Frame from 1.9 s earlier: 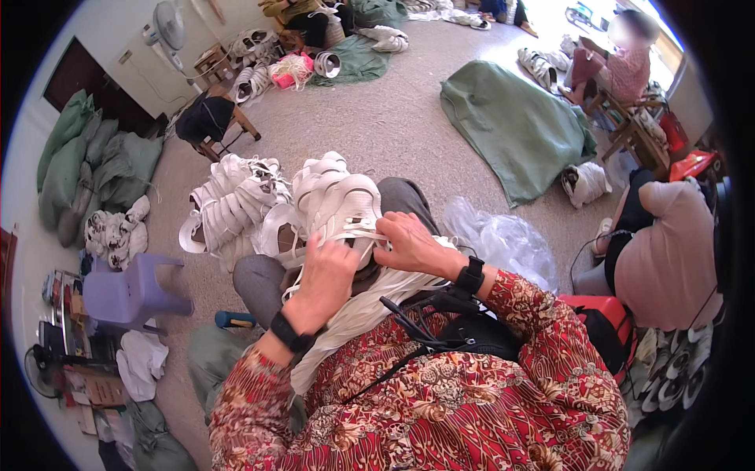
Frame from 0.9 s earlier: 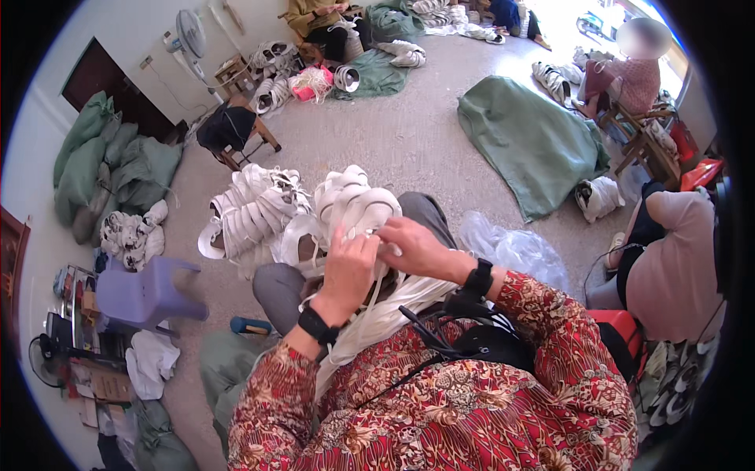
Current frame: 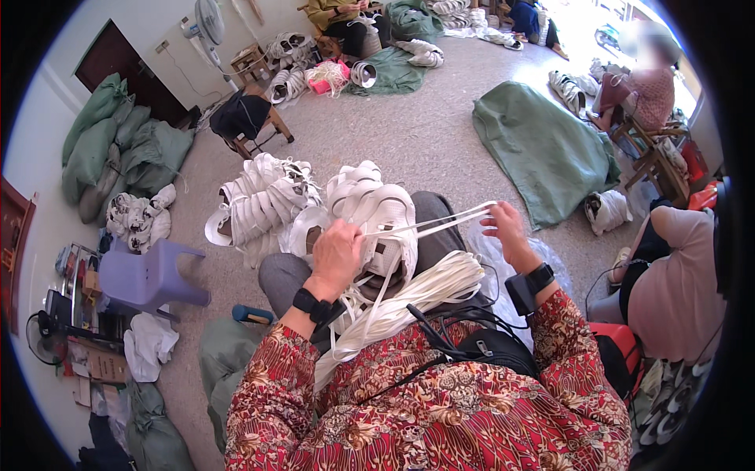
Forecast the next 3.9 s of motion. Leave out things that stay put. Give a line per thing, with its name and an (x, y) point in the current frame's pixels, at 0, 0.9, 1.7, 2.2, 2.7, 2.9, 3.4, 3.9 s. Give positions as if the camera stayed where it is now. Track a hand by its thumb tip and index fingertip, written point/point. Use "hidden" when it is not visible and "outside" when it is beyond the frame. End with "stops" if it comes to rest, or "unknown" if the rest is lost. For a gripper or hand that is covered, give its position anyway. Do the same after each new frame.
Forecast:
flat white shoelace: (419, 228) (380, 243) (415, 237) (400, 244) (384, 237) (394, 246) (403, 232) (401, 234)
left hand: (361, 234)/(358, 233) (365, 256)/(365, 242) (357, 244)/(356, 242) (373, 234)/(369, 227) (372, 242)/(370, 233) (366, 242)/(364, 233) (388, 259)/(387, 250) (384, 261)/(389, 247)
right hand: (491, 207)/(485, 208) (383, 256)/(390, 254) (506, 250)/(511, 256) (443, 238)/(445, 237) (395, 249)/(411, 252) (423, 258)/(437, 261) (443, 224)/(443, 219) (440, 222)/(439, 215)

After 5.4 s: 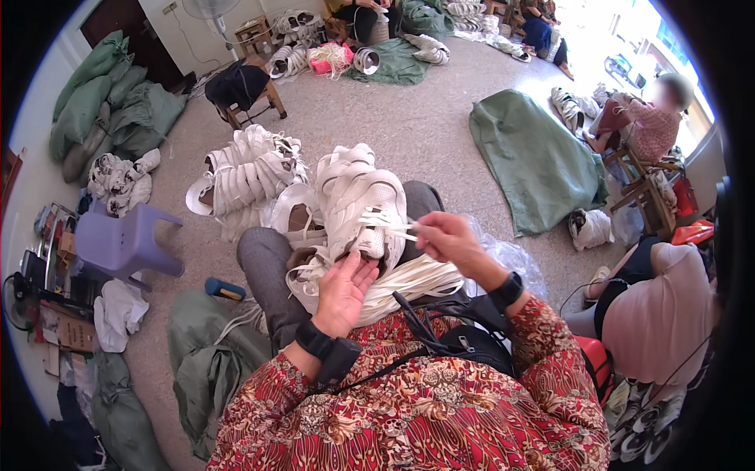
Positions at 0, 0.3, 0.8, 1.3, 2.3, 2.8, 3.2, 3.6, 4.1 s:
flat white shoelace: (387, 226) (376, 225) (376, 226) (376, 228) (372, 231) (369, 228) (382, 227) stops
left hand: (355, 251)/(360, 248) (364, 246)/(368, 239) (362, 242)/(371, 230) (362, 242)/(371, 233) (367, 243)/(377, 236) (368, 243)/(374, 237) (362, 279)/(370, 271) (375, 295)/(407, 303) (348, 65)/(389, 92)
right hand: (421, 228)/(419, 231) (387, 233)/(388, 236) (393, 238)/(395, 236) (389, 245)/(394, 244) (385, 246)/(386, 249) (384, 239)/(386, 239) (419, 208)/(420, 194) (399, 200)/(403, 180) (403, 198)/(408, 188)

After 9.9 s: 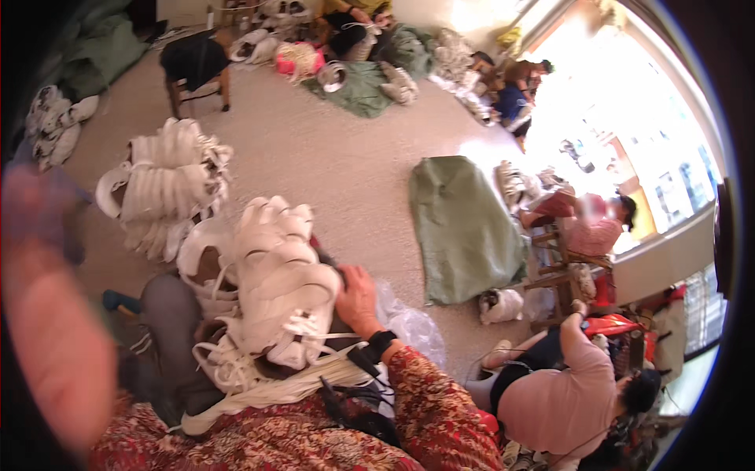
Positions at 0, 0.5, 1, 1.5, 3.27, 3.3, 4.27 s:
flat white shoelace: (307, 330) (307, 330) (307, 330) (310, 325) (305, 337) (305, 339) (257, 410)
left hand: (85, 341)/(50, 245) (256, 373)/(263, 376) (296, 348)/(306, 342) (306, 325)/(314, 316) (311, 326)/(315, 316) stops
right hand: (336, 278)/(340, 267) (356, 275)/(357, 263) (364, 315)/(360, 311) (328, 331)/(329, 326) (326, 335)/(325, 331) (325, 337)/(324, 334) (249, 328)/(257, 346)

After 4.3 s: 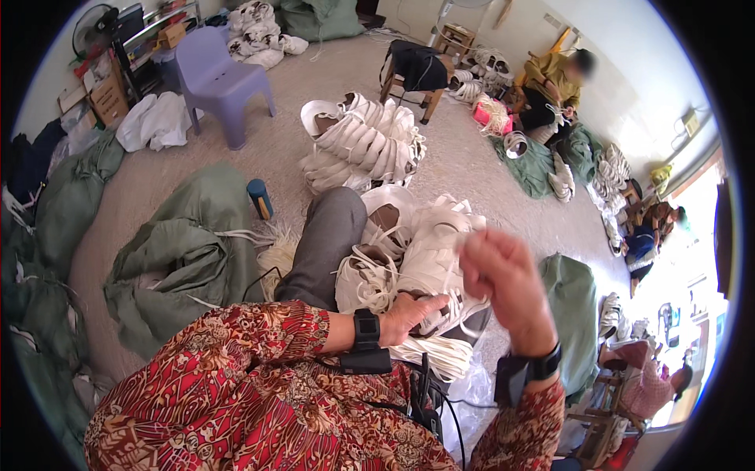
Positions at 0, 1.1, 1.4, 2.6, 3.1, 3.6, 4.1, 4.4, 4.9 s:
flat white shoelace: (457, 294) (453, 317) (451, 310) (446, 292) (445, 292) (440, 290) (450, 303) stops
left hand: (448, 300)/(448, 299) (446, 303)/(449, 304) (445, 305)/(449, 306) (446, 302)/(448, 302) (446, 304)/(447, 302) (441, 304)/(442, 305) (447, 304)/(450, 307) (444, 308)/(449, 312) (420, 318)/(418, 320)
right hand: (474, 239)/(464, 258) (465, 359)/(465, 363) (478, 339)/(480, 342) (452, 303)/(454, 302) (450, 300)/(451, 301) (447, 301)/(450, 301) (458, 322)/(459, 325) (454, 325)/(453, 333) (483, 382)/(486, 381)

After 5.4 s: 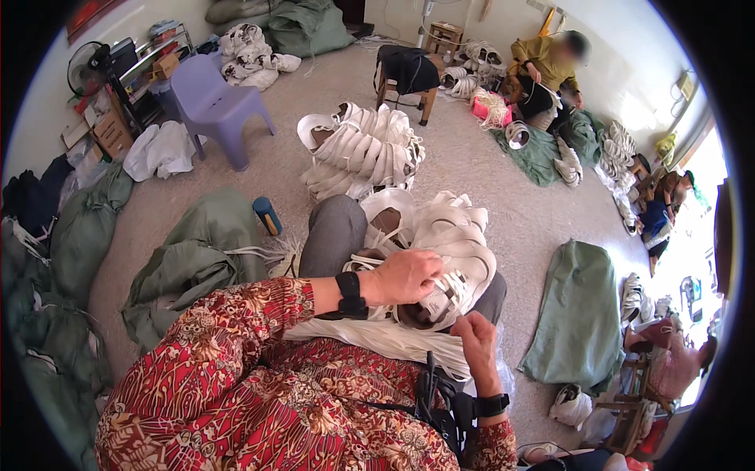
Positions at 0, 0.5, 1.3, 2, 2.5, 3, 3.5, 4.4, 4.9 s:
left hand: (432, 284)/(434, 276) (399, 234)/(400, 234) (356, 182)/(349, 184) (436, 274)/(436, 272) (433, 277)/(434, 274) (440, 303)/(438, 299) (446, 313)/(451, 309) (413, 301)/(406, 294) (466, 270)/(465, 282)
right hand: (458, 318)/(457, 328) (496, 325)/(484, 331) (570, 372)/(565, 370) (470, 317)/(467, 319) (470, 319)/(466, 323) (461, 316)/(459, 318) (458, 315)/(461, 314) (462, 308)/(467, 304) (439, 317)/(456, 322)

